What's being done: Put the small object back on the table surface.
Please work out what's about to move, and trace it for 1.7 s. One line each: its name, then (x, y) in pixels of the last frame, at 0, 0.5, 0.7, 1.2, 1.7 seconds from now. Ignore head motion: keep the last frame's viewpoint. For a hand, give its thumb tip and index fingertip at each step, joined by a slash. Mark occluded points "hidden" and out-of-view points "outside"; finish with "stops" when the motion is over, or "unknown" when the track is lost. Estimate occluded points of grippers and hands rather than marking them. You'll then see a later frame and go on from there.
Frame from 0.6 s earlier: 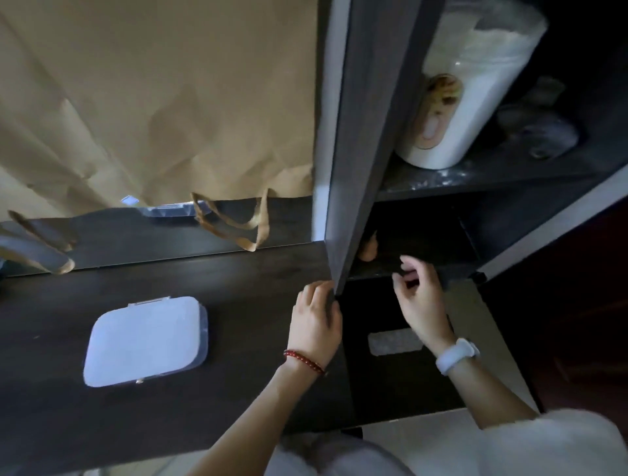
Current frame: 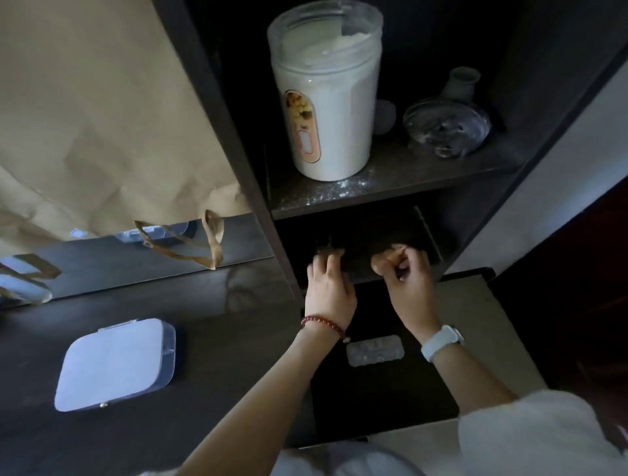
small brown gourd: (387, 260) (414, 320) (363, 346) (241, 304) (254, 275)
small clear glass bottle: (326, 249) (316, 317) (312, 345) (222, 303) (240, 284)
left hand: (343, 275)/(339, 248) (347, 294)/(358, 270) (317, 353)/(314, 335) (225, 304)/(220, 288) (241, 286)/(242, 270)
right hand: (379, 263)/(389, 252) (406, 320)/(414, 317) (354, 351)/(360, 337) (243, 311)/(249, 294) (260, 280)/(263, 266)

